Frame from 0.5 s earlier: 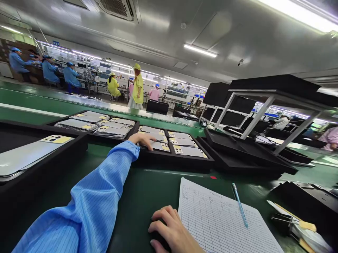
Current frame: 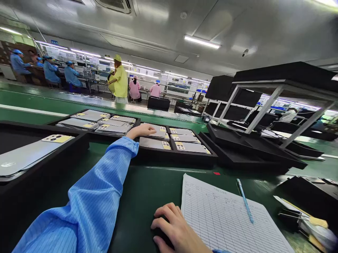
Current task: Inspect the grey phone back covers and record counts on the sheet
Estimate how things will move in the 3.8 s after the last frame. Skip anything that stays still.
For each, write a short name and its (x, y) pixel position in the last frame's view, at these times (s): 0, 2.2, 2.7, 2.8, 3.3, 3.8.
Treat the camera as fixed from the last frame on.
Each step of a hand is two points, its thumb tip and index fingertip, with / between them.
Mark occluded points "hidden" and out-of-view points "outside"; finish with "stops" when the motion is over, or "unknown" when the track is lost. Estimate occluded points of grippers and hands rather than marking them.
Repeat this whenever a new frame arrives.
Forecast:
stack of phone back covers: (156, 131) (151, 129) (149, 124) (155, 119) (192, 159) outside
left hand: (156, 133)/(153, 133) (147, 131)/(146, 130) (141, 116)/(141, 117) (139, 110)/(140, 110) (197, 159)/(194, 148) (205, 210)/(207, 198)

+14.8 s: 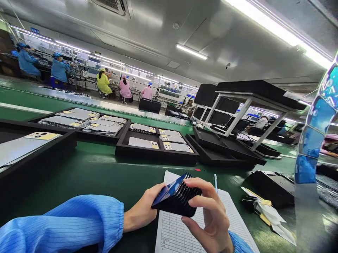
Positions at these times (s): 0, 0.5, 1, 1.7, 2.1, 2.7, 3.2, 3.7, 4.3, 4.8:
stack of phone back covers: (176, 196) (176, 197) (176, 198) (176, 196) (174, 188) (172, 183) stops
left hand: (166, 208)/(173, 188) (163, 205)/(171, 186) (165, 206)/(172, 188) (164, 207)/(171, 189) (151, 199)/(161, 178) (146, 195)/(158, 174) stops
right hand: (188, 215)/(189, 205) (190, 216)/(186, 219) (191, 215)/(198, 218) (192, 216)/(194, 218) (192, 200)/(193, 179) (192, 197)/(188, 169) (192, 196)/(188, 169) (194, 194)/(189, 171) (194, 198)/(189, 170) (192, 197)/(188, 170)

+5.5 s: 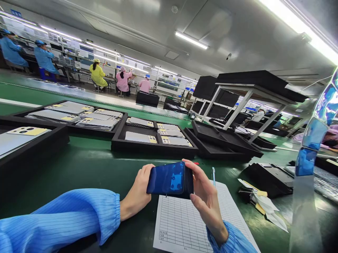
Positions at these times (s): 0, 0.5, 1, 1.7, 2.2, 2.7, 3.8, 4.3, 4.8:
stack of phone back covers: (170, 180) (179, 199) (176, 189) (175, 191) (175, 190) (175, 191) (175, 190) (175, 190) (158, 173)
left hand: (145, 190)/(157, 170) (158, 198)/(171, 189) (160, 192)/(168, 182) (151, 193)/(164, 176) (149, 194)/(164, 176) (147, 195)/(163, 175) (147, 195)/(163, 175) (149, 194)/(163, 175) (136, 171)/(146, 155)
right hand: (193, 192)/(187, 165) (208, 211)/(225, 224) (203, 210)/(220, 231) (197, 208)/(213, 248) (198, 208)/(213, 247) (197, 209)/(211, 245) (197, 205)/(210, 244) (197, 206)/(209, 246) (179, 189)/(182, 162)

